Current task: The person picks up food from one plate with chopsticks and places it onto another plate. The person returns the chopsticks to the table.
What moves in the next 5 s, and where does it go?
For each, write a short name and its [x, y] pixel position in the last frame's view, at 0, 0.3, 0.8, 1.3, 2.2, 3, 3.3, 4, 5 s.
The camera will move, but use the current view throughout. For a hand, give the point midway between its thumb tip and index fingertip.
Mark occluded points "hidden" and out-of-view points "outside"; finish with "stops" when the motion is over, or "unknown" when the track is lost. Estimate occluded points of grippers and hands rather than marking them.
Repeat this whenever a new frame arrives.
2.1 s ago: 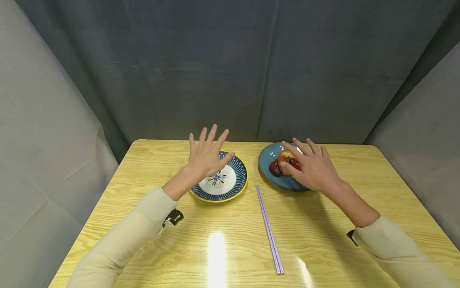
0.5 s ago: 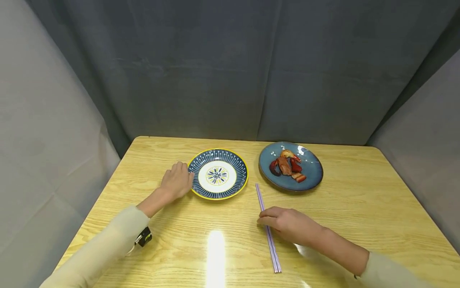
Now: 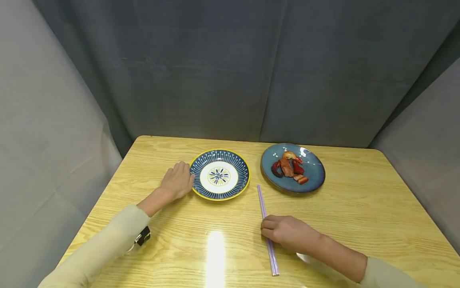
pair of purple chopsticks: [267, 230] [266, 230] [265, 231] [270, 230] [287, 213] [311, 180] [324, 170] [317, 166] [308, 166]
right hand: [271, 232] [271, 232] [270, 234] [271, 230] [281, 208] [307, 173] [320, 163] [319, 158] [311, 158]

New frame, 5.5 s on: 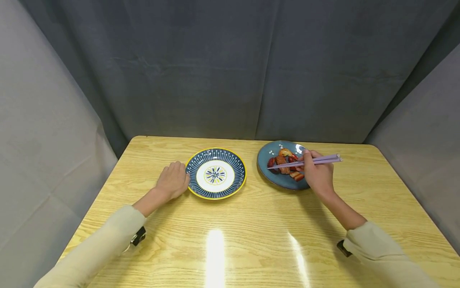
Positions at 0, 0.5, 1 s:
pair of purple chopsticks: [304, 163] [303, 161] [293, 161]
curved dark red sausage piece: [272, 165] [265, 162] [253, 163]
right hand: [307, 155] [306, 152] [296, 152]

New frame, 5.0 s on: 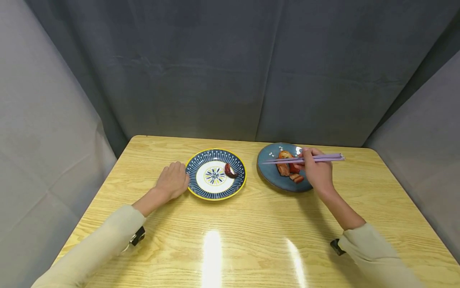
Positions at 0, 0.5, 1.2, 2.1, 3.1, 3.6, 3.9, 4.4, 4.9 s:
pair of purple chopsticks: [303, 160] [316, 161] [321, 164] [315, 164] [309, 164] [298, 166] [290, 169] [277, 169] [268, 172]
brown slab of meat: [282, 168] [282, 168] [282, 166] [280, 165] [267, 165] [256, 168] [248, 172] [238, 176] [232, 180]
right hand: [306, 152] [318, 153] [324, 155] [319, 156] [313, 155] [302, 156] [295, 159] [282, 160] [274, 163]

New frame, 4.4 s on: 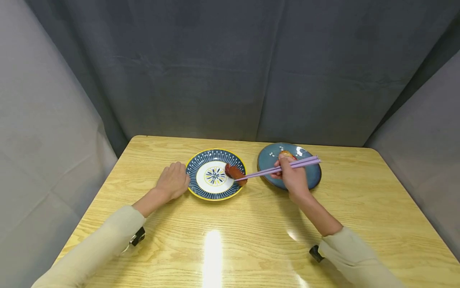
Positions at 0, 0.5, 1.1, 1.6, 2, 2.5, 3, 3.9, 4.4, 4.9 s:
pair of purple chopsticks: [277, 170] [269, 172] [263, 173] [259, 172] [259, 172] [262, 172] [269, 169] [304, 165] [323, 164] [330, 165]
brown slab of meat: [239, 176] [232, 180] [228, 181] stops
right hand: [283, 160] [274, 163] [269, 164] [265, 163] [265, 163] [267, 162] [274, 160] [308, 157] [326, 156] [332, 156]

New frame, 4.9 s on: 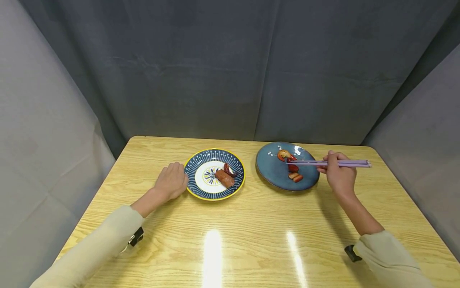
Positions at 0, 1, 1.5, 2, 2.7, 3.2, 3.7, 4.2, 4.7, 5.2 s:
pair of purple chopsticks: [328, 163] [322, 162] [327, 161] [329, 160] [313, 157] [296, 161] [275, 166] [262, 172] [253, 171] [248, 173]
red drumstick-shaped meat piece: [293, 166] [292, 166] [294, 164] [287, 162] [267, 160] [248, 166] [232, 176] [224, 184] [220, 185] [218, 185]
right hand: [330, 155] [326, 154] [332, 151] [332, 151] [317, 148] [299, 151] [281, 156] [268, 162] [258, 162] [253, 165]

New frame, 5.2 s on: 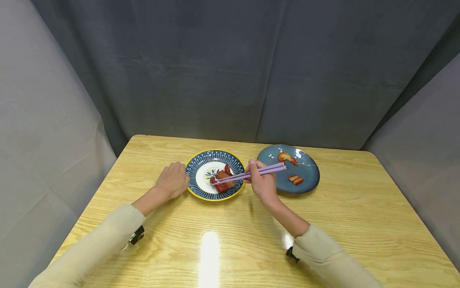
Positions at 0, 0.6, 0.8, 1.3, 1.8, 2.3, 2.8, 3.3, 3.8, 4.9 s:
pair of purple chopsticks: [249, 174] [246, 175] [250, 172] [269, 165] [294, 164] [312, 161] [318, 158] [315, 156] stops
orange shrimp: [286, 157] [286, 157] [286, 157] [286, 157] [286, 157] [286, 157] [286, 157] [286, 157] [285, 156] [277, 154]
right hand: [254, 166] [251, 167] [254, 165] [274, 157] [296, 156] [314, 153] [320, 151] stops

